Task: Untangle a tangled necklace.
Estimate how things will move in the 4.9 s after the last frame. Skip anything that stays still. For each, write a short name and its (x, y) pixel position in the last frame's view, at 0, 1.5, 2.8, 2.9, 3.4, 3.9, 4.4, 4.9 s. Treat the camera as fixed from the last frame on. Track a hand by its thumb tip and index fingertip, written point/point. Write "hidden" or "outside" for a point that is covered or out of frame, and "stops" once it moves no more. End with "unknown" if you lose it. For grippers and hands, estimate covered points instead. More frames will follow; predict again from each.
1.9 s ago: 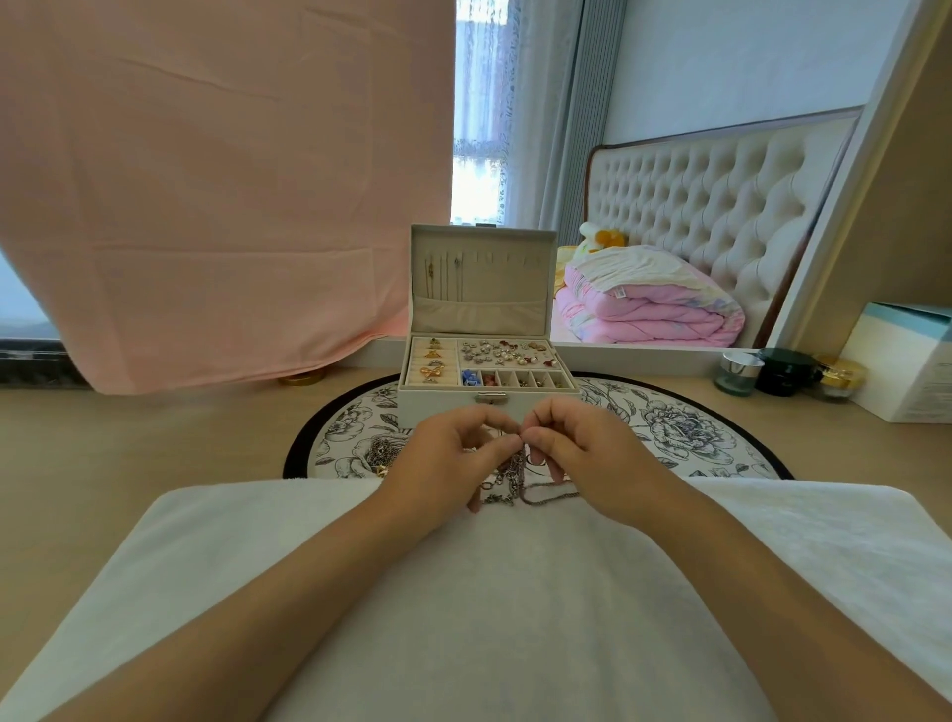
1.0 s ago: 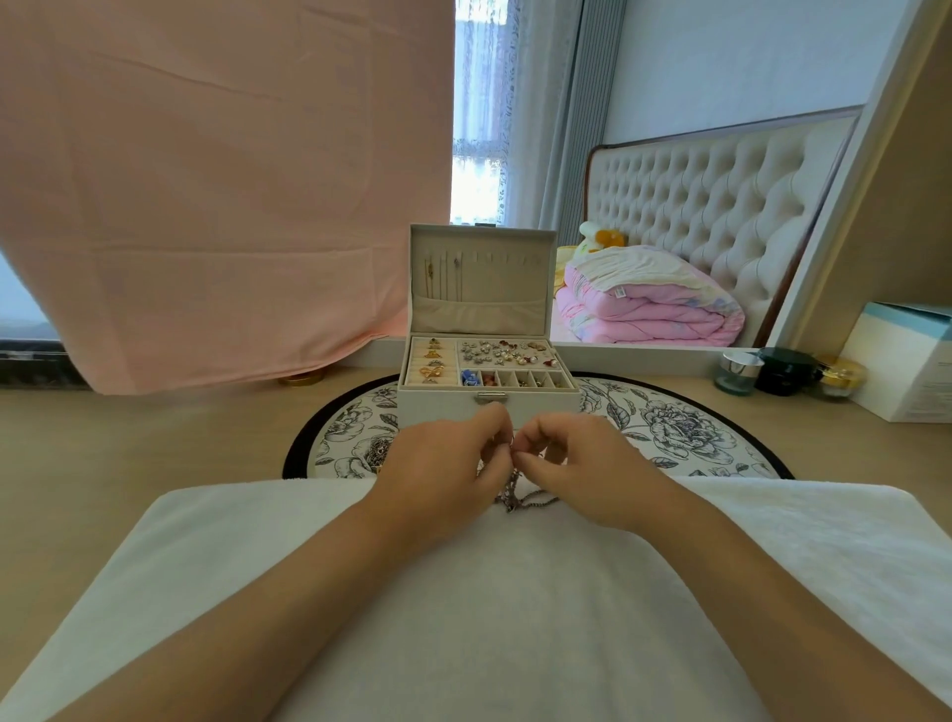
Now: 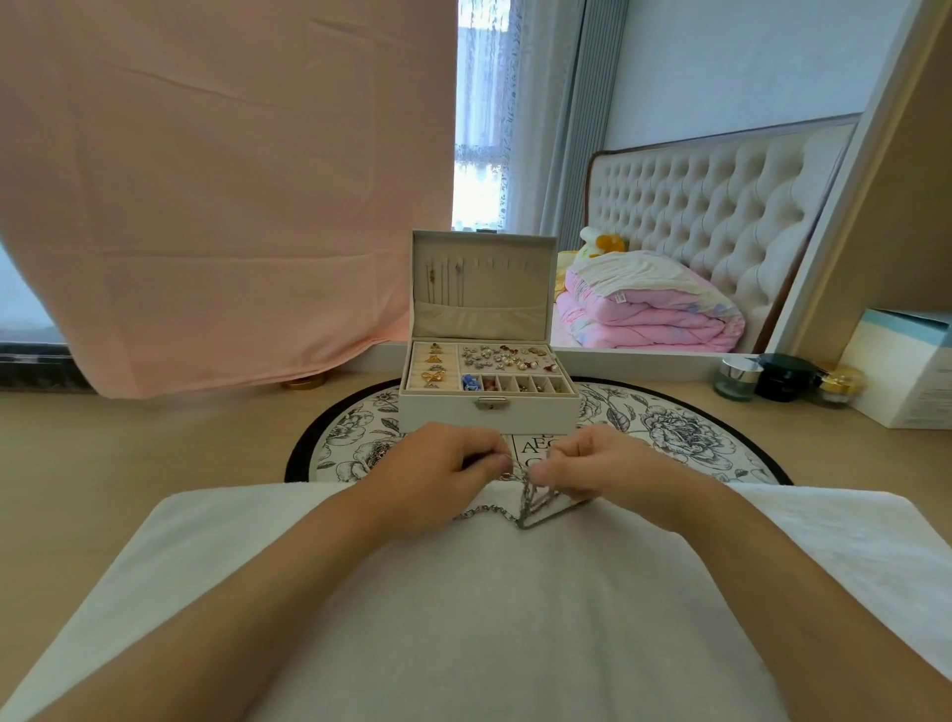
tangled silver chain necklace: (524, 503) (512, 483) (511, 473) (507, 480) (512, 501) (498, 469) (491, 461) (495, 499)
left hand: (507, 456)/(511, 475) (475, 450)/(442, 477) (505, 459)/(507, 472) (501, 468)/(501, 474) (503, 492)/(500, 488) (472, 435)/(485, 450) (466, 424)/(470, 444) (510, 503)/(514, 473)
right hand: (526, 466)/(580, 474) (539, 433)/(541, 446) (582, 395)/(608, 445) (590, 412)/(592, 453) (546, 489)/(517, 487) (558, 426)/(547, 436) (573, 406)/(558, 416) (551, 479)/(525, 464)

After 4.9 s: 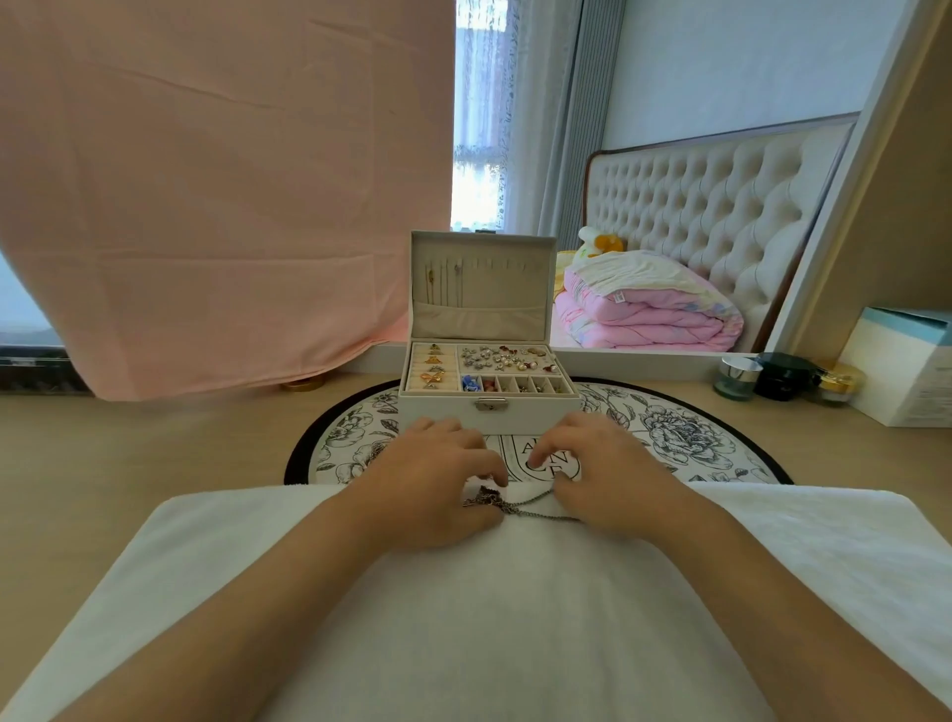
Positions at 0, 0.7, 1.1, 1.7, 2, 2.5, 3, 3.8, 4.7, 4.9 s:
tangled silver chain necklace: (495, 500) (519, 463) (498, 485) (480, 483) (485, 478) (493, 505) (504, 488) (508, 487) (509, 475) (514, 482)
left hand: (511, 505)/(514, 474) (517, 452)/(514, 466) (505, 459)/(517, 479) (495, 436)/(505, 469) (495, 436)/(517, 459) (511, 473)/(514, 458) (500, 457)/(512, 455) (514, 461)/(517, 455) (505, 445)/(523, 433) (516, 445)/(528, 437)
right hand: (552, 480)/(526, 466) (524, 435)/(521, 455) (524, 439)/(527, 459) (501, 468)/(509, 462) (512, 470)/(521, 454) (509, 477)/(512, 470) (531, 437)/(520, 461) (524, 432)/(542, 459) (522, 426)/(530, 465) (517, 448)/(526, 446)

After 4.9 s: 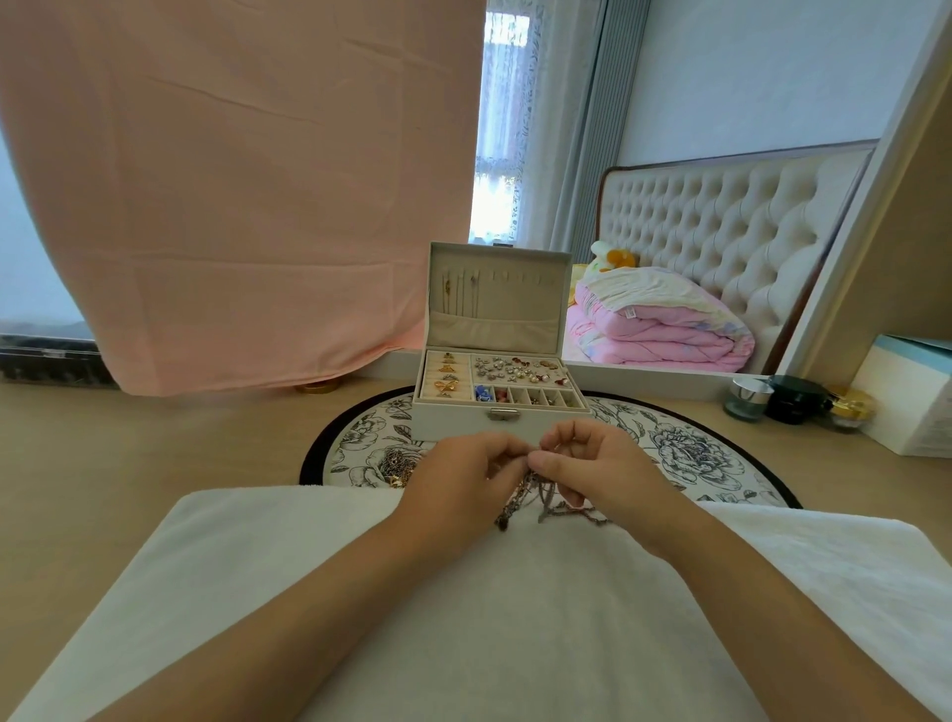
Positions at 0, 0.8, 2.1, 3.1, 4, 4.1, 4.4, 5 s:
tangled silver chain necklace: (525, 493) (529, 492) (497, 481) (503, 501) (520, 522) (522, 511) (514, 514) (518, 464)
left hand: (528, 456)/(541, 449) (503, 454)/(531, 468) (487, 448)/(489, 464) (516, 477)/(519, 493) (515, 506)/(524, 510) (520, 496)/(529, 500) (542, 469)/(543, 458) (517, 448)/(527, 442)
right hand: (530, 459)/(538, 458) (535, 453)/(536, 474) (589, 403)/(623, 452) (570, 464)/(547, 440) (533, 513)/(533, 518) (531, 499)/(534, 497) (526, 493)/(547, 501) (549, 427)/(543, 447)

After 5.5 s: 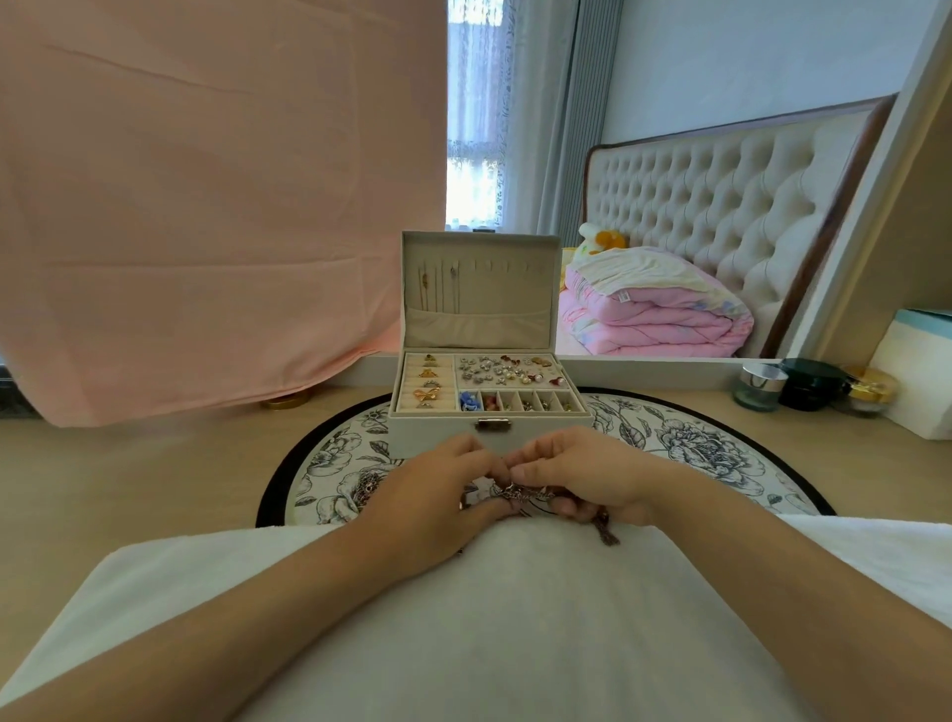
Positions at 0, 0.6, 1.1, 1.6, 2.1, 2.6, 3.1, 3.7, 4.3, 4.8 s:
tangled silver chain necklace: (516, 496) (475, 511) (466, 513) (475, 488) (465, 498) (465, 503) (467, 502) (486, 498) (497, 508) (500, 511)
left hand: (517, 503)/(513, 478) (491, 473)/(490, 485) (477, 468)/(490, 465) (474, 476)/(465, 472) (483, 460)/(481, 459) (475, 456)/(478, 454) (473, 455)/(478, 456) (490, 426)/(502, 447) (509, 455)/(526, 443) (504, 469)/(502, 459)
right hand: (511, 474)/(496, 472) (489, 473)/(509, 474) (499, 462)/(500, 471) (509, 431)/(503, 451) (499, 443)/(496, 465) (474, 462)/(490, 470) (482, 463)/(496, 487) (509, 482)/(519, 487) (529, 444)/(527, 475) (523, 438)/(522, 450)

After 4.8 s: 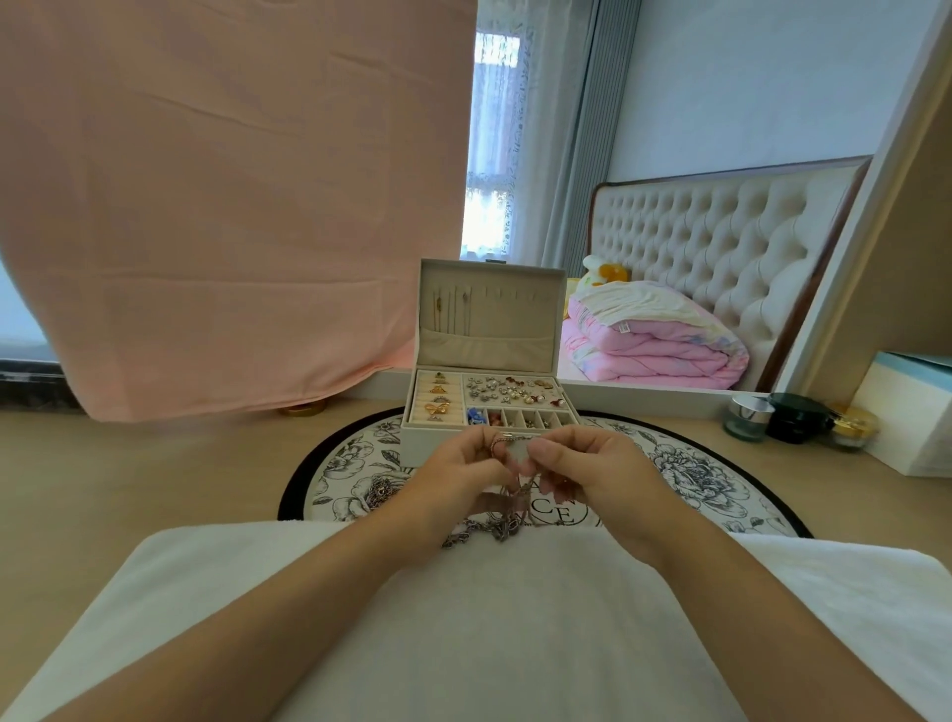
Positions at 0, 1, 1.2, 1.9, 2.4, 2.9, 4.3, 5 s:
tangled silver chain necklace: (503, 514) (503, 524) (492, 526) (484, 515) (480, 513) (483, 516) (508, 513) (521, 514)
left hand: (507, 477)/(507, 467) (531, 493)/(540, 497) (526, 493)/(526, 500) (503, 469)/(506, 476) (512, 473)/(520, 468) (509, 457)/(528, 455) (498, 495)/(503, 493) (502, 511)/(501, 516)
right hand: (526, 448)/(525, 458) (517, 459)/(525, 459) (515, 452)/(523, 453) (524, 482)/(511, 444) (514, 464)/(516, 443) (530, 460)/(526, 441) (552, 482)/(540, 468) (546, 494)/(556, 503)

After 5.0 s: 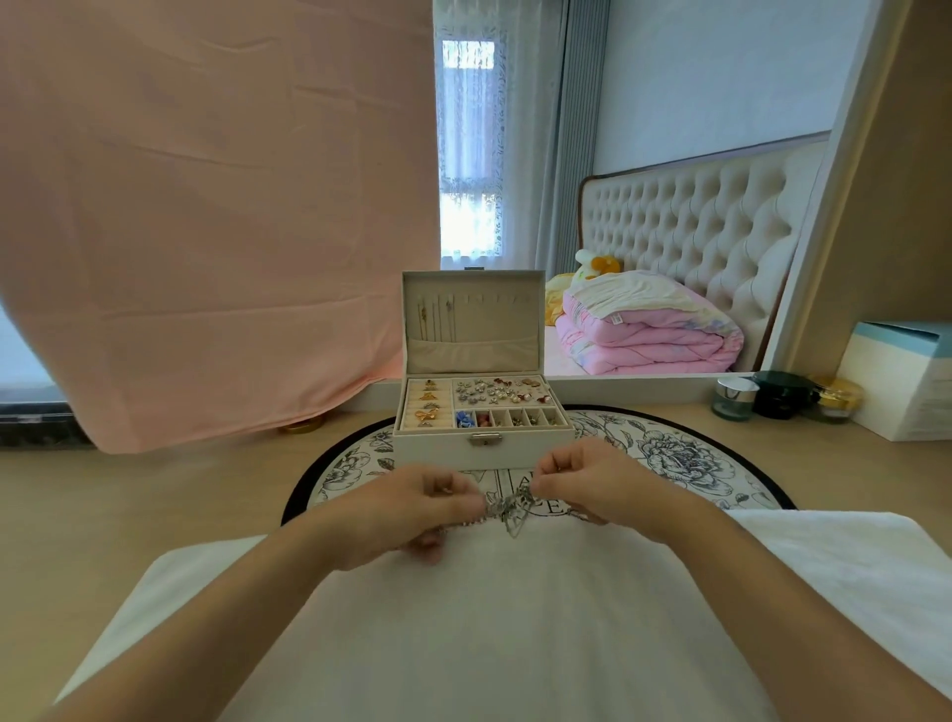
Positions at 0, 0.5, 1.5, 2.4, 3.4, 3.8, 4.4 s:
tangled silver chain necklace: (506, 509) (481, 571) (491, 549) (488, 556) (493, 543) (505, 549) (491, 548)
left hand: (486, 507)/(488, 513) (463, 542)/(463, 536) (489, 548)/(489, 535) (435, 505)/(441, 505) (476, 530)/(496, 520) (504, 558)/(496, 549) (488, 524)/(491, 519)
right hand: (529, 488)/(539, 495) (511, 553)/(514, 565) (492, 521)/(493, 517) (507, 564)/(496, 555) (499, 508)/(498, 525) (498, 501)/(511, 541) (480, 529)/(503, 534)

